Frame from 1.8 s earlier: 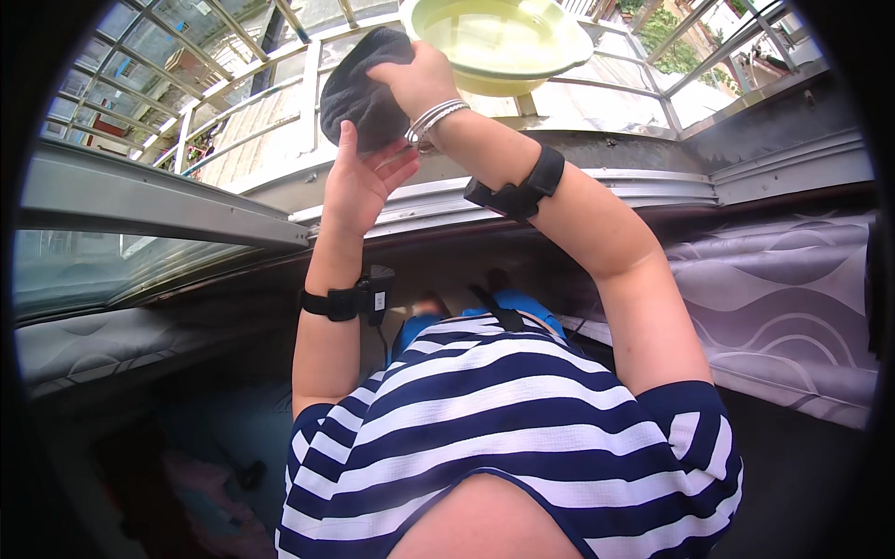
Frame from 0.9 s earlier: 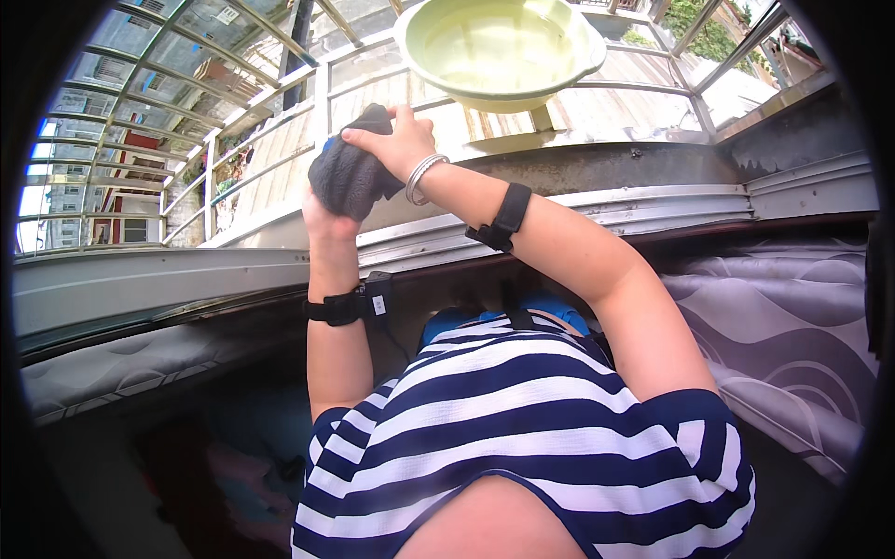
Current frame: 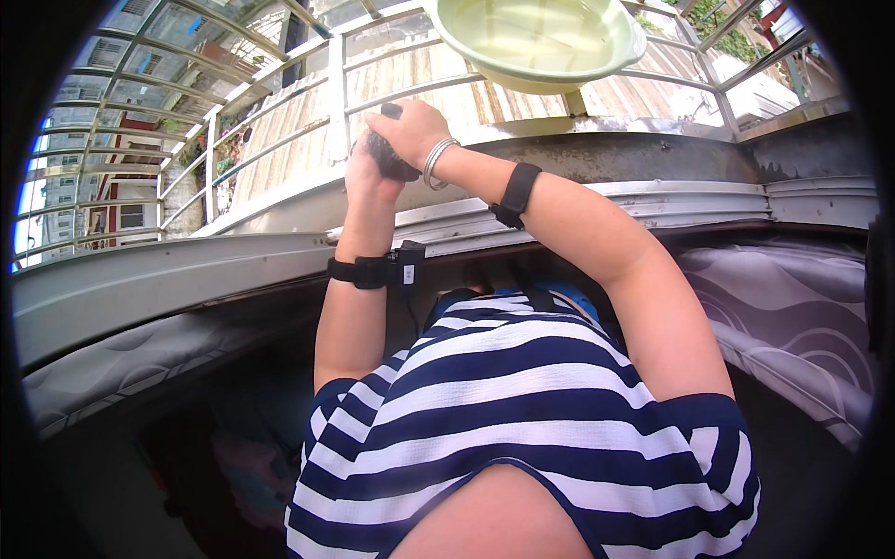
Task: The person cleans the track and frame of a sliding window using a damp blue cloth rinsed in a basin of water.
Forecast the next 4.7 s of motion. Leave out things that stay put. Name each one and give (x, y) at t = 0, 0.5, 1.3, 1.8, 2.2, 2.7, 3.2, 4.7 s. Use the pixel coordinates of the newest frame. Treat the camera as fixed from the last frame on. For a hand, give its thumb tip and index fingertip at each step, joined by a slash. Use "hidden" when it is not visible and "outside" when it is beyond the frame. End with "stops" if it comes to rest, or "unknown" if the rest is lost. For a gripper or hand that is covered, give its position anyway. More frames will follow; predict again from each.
blue and gray cloth: (390, 154) (406, 151) (385, 147) (407, 164) (418, 155) (398, 185) (406, 204) (405, 206)
left hand: (364, 123)/(383, 118) (390, 119)/(385, 120) (368, 126)/(392, 118) (382, 132)/(388, 136) (386, 122)/(394, 133) (354, 174)/(365, 179) (358, 196)/(366, 196) (358, 199)/(366, 198)
right hand: (367, 118)/(387, 124) (394, 113)/(403, 127) (371, 132)/(387, 128) (392, 128)/(401, 141) (393, 120)/(414, 131) (557, 40)/(564, 35) (571, 66)/(575, 60) (572, 71)/(563, 64)

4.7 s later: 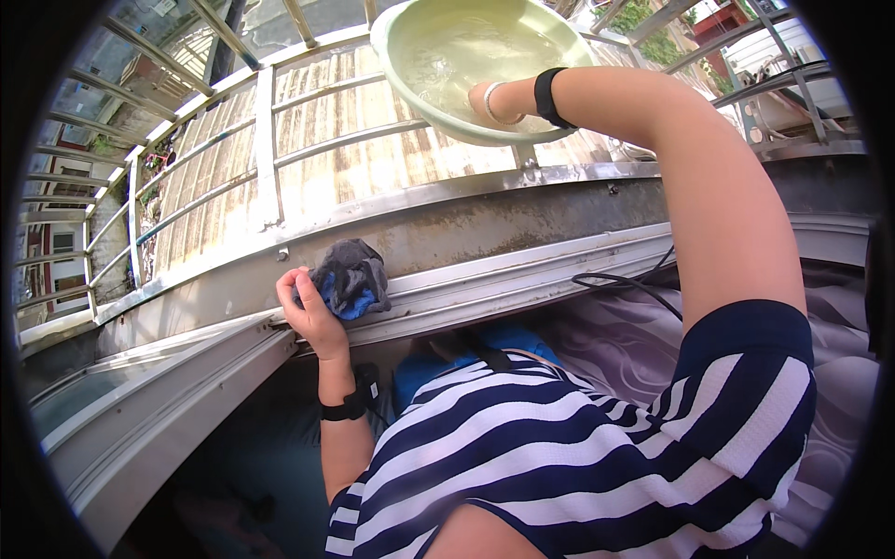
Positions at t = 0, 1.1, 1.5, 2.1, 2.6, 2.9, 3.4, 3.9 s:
blue and gray cloth: (350, 279) (344, 279) (333, 274) (317, 271) stops
thin stick: hidden (481, 87) (716, 188) (711, 236) (714, 241) (725, 235) (717, 246) (712, 245)
left hand: (298, 276)/(305, 272) (292, 277)/(300, 272) (279, 273)/(291, 267) (270, 266)/(277, 264) stops
right hand: (519, 112)/(509, 103) (506, 85)/(507, 84) (730, 193)/(724, 189) (724, 243)/(718, 241) (728, 231)/(722, 237) (738, 226)/(729, 234) (733, 253)/(725, 252) (722, 253)/(713, 259)

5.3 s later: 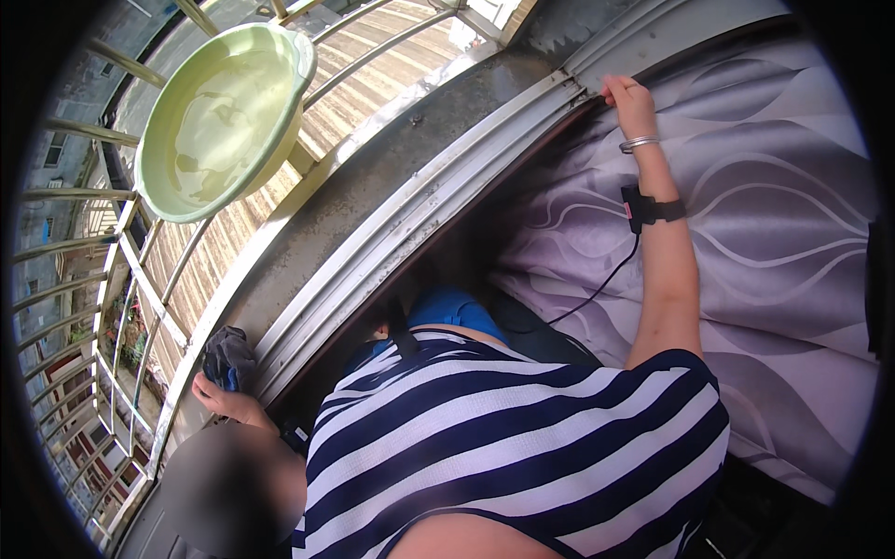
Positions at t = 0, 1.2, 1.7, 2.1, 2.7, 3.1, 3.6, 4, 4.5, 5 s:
blue and gray cloth: (228, 359) (229, 359) (227, 357) (230, 360) (224, 279) (203, 185) (261, 106) (235, 66) (403, 25) (560, 68)
thin stick: (594, 95) (591, 98) (593, 97) (550, 65) hidden hidden hidden hidden hidden hidden
left hand: (194, 378)/(200, 370) (195, 378)/(200, 371) (194, 377)/(198, 371) (191, 375)/(202, 369) (169, 302)/(194, 263) (153, 232)/(184, 202) (198, 215)/(206, 206) (221, 203)/(235, 187) (345, 51)/(368, 58) (530, 38)/(555, 45)
right hand: (606, 75)/(602, 92) (604, 79)/(601, 95) (605, 85)/(603, 103) (577, 53)/(563, 64) (246, 124)/(235, 114) (178, 156)/(184, 151) (290, 120)/(264, 110) (236, 51)/(237, 33) (422, 3)/outside (555, 40)/(542, 44)

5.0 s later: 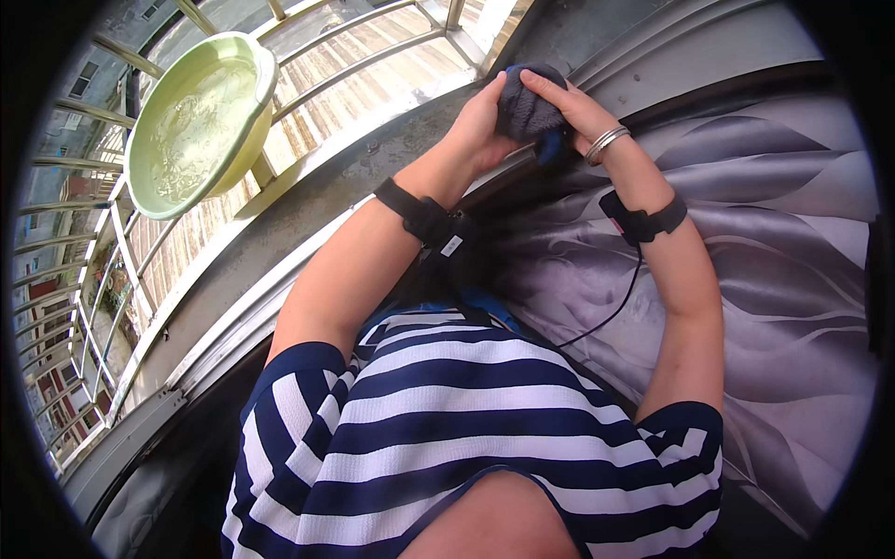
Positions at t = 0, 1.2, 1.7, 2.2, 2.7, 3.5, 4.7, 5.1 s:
blue and gray cloth: (530, 106) (466, 102) (429, 123) (501, 123) (495, 140) (445, 145) (460, 155) (461, 158)
left hand: (500, 70)/(532, 80) (443, 60)/(480, 69) (409, 90)/(420, 95) (496, 104)/(470, 100) (482, 144)/(449, 95) (469, 171)/(450, 133) (435, 182)/(454, 145) (429, 185)/(450, 151)
right hand: (523, 75)/(517, 78) (445, 72)/(468, 68) (413, 89)/(430, 90) (526, 120)/(549, 119) (532, 153)/(532, 150) (551, 124)/(551, 114) (522, 138)/(541, 135) (519, 146)/(543, 137)

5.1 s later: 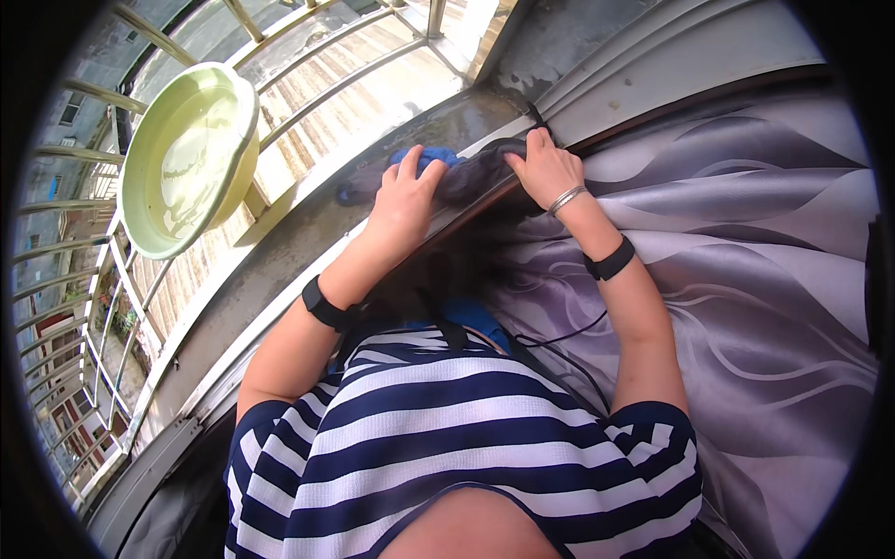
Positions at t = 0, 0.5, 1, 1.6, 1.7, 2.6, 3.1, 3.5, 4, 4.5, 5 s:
blue and gray cloth: (450, 173) (437, 187) (416, 194) (406, 191) (403, 192) (431, 192) (456, 169) (442, 166) (429, 171) (429, 174) (437, 168)
thin stick: hidden hidden hidden hidden hidden (539, 112) (529, 165) (538, 154) (513, 170) (524, 141) (548, 146)
left hand: (421, 204)/(438, 168) (403, 221)/(412, 194) (417, 242)/(425, 210) (421, 239)/(432, 212) (419, 240)/(431, 213) (413, 239)/(420, 205) (408, 186)/(399, 167) (453, 227)/(461, 202) (427, 216)/(437, 196) (443, 229)/(457, 207) (452, 199)/(461, 175)
right hand: (508, 155)/(532, 144) (534, 148)/(530, 137) (226, 154)/(216, 160) (269, 126)/(269, 123) (273, 120)/(273, 118) (572, 114)/(563, 118) (549, 169)/(548, 171) (532, 162)/(538, 158) (536, 179)/(528, 171) (527, 172)/(530, 165) (531, 169)/(537, 162)

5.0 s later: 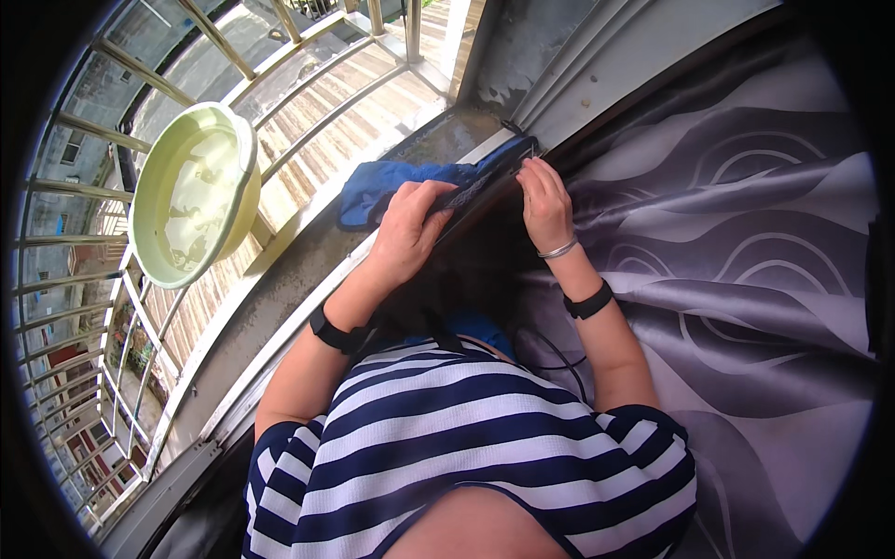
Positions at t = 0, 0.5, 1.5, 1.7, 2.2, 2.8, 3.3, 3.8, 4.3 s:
thin stick: (531, 152) (526, 163) (525, 153) (527, 153) (529, 150) (528, 149) (517, 132) (531, 105) (530, 127)
left hand: (444, 212)/(449, 189) (448, 244)/(465, 212) (445, 248)/(469, 214) (446, 249)/(471, 215) (446, 248)/(472, 213) (446, 248)/(472, 215) (445, 249)/(471, 215) (449, 240)/(465, 212) (439, 219)/(437, 202)
right hand: (518, 177)/(523, 169) (537, 171)/(535, 166) (511, 162)/(522, 177) (513, 164)/(525, 178) (507, 168)/(522, 179) (495, 164)/(509, 175) (507, 118)/(516, 145) (518, 101)/(524, 102) (521, 121)/(525, 126)

